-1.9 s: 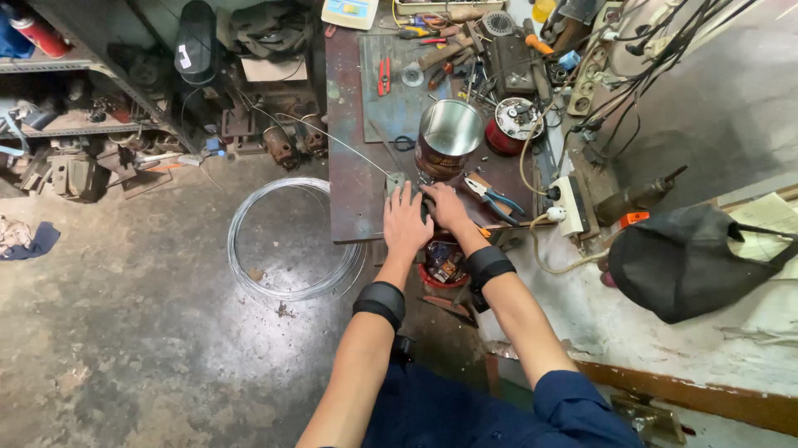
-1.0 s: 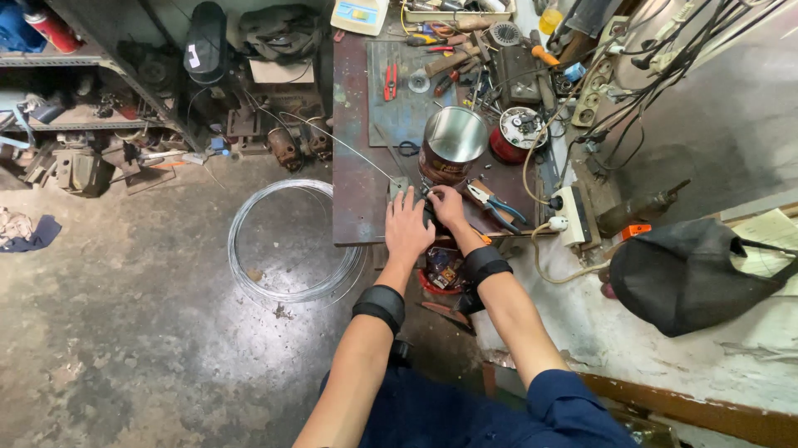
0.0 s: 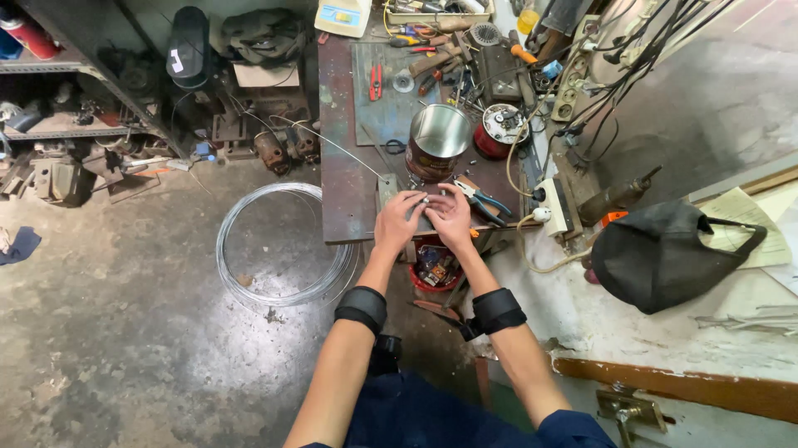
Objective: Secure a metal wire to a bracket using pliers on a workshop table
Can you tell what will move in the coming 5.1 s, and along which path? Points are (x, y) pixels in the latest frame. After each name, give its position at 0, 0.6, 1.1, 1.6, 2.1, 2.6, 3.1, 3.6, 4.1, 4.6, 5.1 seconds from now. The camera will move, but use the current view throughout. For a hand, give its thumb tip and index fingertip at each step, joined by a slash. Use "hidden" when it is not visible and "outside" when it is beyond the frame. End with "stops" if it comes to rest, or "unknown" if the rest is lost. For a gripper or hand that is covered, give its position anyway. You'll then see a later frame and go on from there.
blue-handled combination pliers: (480, 200) (480, 200) (478, 197) (475, 196) (463, 200) (439, 210) stops
left hand: (422, 206)/(425, 194) (420, 203)/(410, 198) (419, 202)/(414, 192) stops
right hand: (427, 209)/(439, 185) (438, 210)/(450, 185) (481, 214)/(494, 193) (477, 217)/(488, 192) (463, 215)/(470, 190) (445, 229)/(448, 197) (445, 225)/(448, 194) (443, 227)/(448, 195) (441, 224)/(446, 195) stops

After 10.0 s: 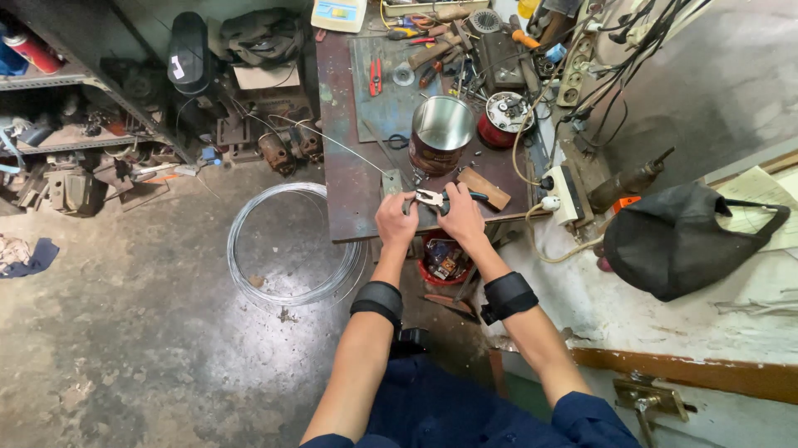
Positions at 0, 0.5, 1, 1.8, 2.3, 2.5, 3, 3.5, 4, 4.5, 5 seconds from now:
blue-handled combination pliers: (440, 200) (439, 201) (439, 204) (441, 215) (465, 208) (464, 207) (465, 212) (481, 219) stops
small coiled metal piece: (415, 194) (414, 194) (414, 194) (410, 191) (412, 192) (412, 192) (412, 192) (415, 189) (451, 146) hidden hidden
right hand: (440, 211)/(447, 192) (442, 212)/(445, 196) (442, 216)/(447, 198) (436, 223)/(447, 208) (459, 222)/(473, 201) (462, 219)/(474, 198) (460, 220)/(473, 203) (418, 195)/(417, 188) (445, 149)/(448, 141) (450, 177)/(454, 162) (439, 242)/(446, 195)

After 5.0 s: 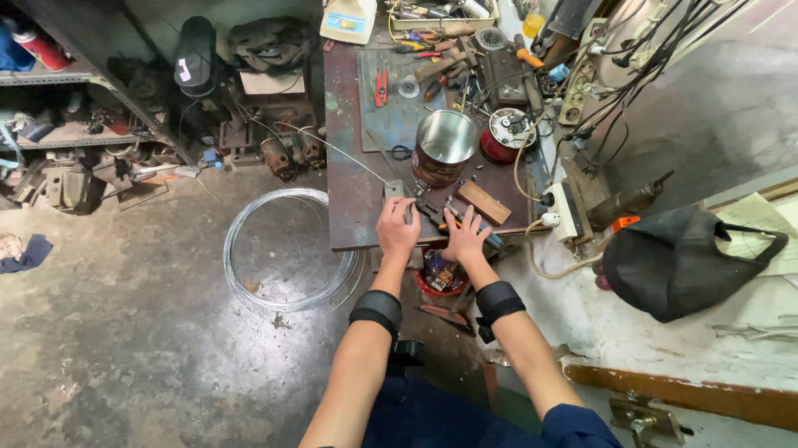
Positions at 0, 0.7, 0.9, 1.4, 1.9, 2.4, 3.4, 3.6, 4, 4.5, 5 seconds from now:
blue-handled combination pliers: (489, 239) (476, 223) (474, 223) (487, 197) (489, 204) stops
length of metal wire: (342, 152) (342, 152) (342, 152) (342, 152) (342, 152) (342, 152) (312, 208) (313, 219) (326, 250) (378, 239) (382, 249)
metal crank handle of the bending jig: hidden hidden hidden hidden hidden hidden (430, 240) (430, 240) (430, 240) (419, 241) (417, 222)
left hand: (413, 206)/(413, 200) (412, 206)/(412, 200) (411, 206)/(411, 199) (413, 206)/(413, 199) (412, 209)/(412, 203) (421, 213)/(418, 207) (389, 192)/(392, 192) (388, 197)/(393, 192) (376, 216)/(377, 209) (380, 242)/(381, 237) (389, 252)/(390, 245)
right hand: (439, 254)/(448, 207) (471, 227)/(478, 219) (466, 232)/(476, 220) (484, 211)/(495, 194) (475, 223)/(494, 186) (461, 222)/(471, 190) (448, 236)/(452, 210) (448, 237)/(451, 210) (447, 238)/(451, 209) (425, 249)/(427, 246) (427, 228)/(418, 214)

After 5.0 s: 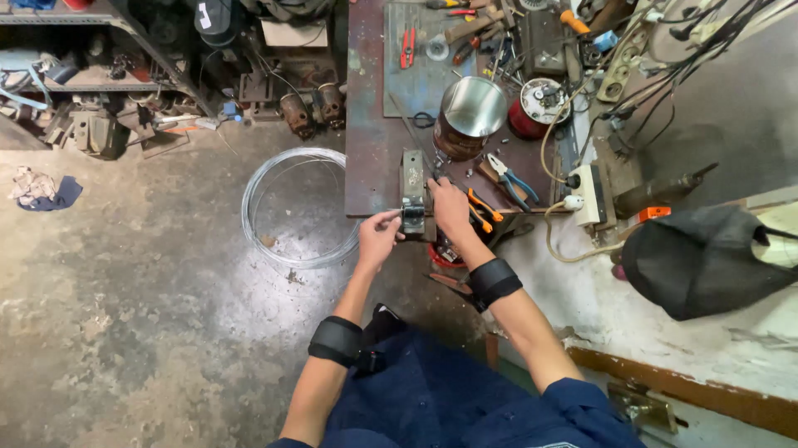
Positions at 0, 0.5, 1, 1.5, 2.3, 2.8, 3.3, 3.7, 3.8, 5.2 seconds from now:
metal crank handle of the bending jig: (430, 190) (430, 196) (428, 212) (427, 189) (424, 186) (424, 195) (424, 184) (424, 188) (424, 187) (427, 228)
right hand: (440, 197)/(431, 182) (438, 201)/(431, 192) (438, 219)/(441, 217) (431, 186)/(430, 181) (430, 182)/(428, 176) (429, 197)/(427, 195) (432, 182)/(426, 175) (429, 187)/(427, 178) (430, 189)/(428, 179) (434, 247)/(434, 235)

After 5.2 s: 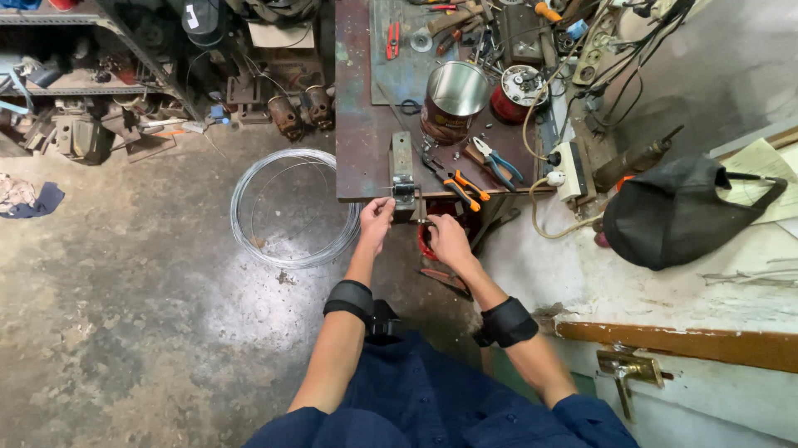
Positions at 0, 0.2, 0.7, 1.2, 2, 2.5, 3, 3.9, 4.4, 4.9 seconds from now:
metal crank handle of the bending jig: (421, 212) (425, 211) (424, 170) (422, 193) (424, 176) (422, 196) (423, 214) (419, 165) (421, 200) (423, 200)
left hand: (393, 201)/(393, 201) (393, 201)/(393, 200) (393, 201)/(394, 201) (392, 200)/(392, 202) (393, 199)/(387, 190) (394, 196)/(388, 189) (393, 194)/(386, 185) (391, 194)/(392, 195) stops
right hand: (430, 228)/(429, 217) (434, 219)/(432, 212) (435, 162)/(436, 156) (424, 193)/(423, 190) (436, 168)/(436, 164) (426, 195)/(424, 192) (435, 227)/(432, 219) (427, 153)/(426, 149) (426, 202)/(423, 198) (432, 209)/(432, 209)

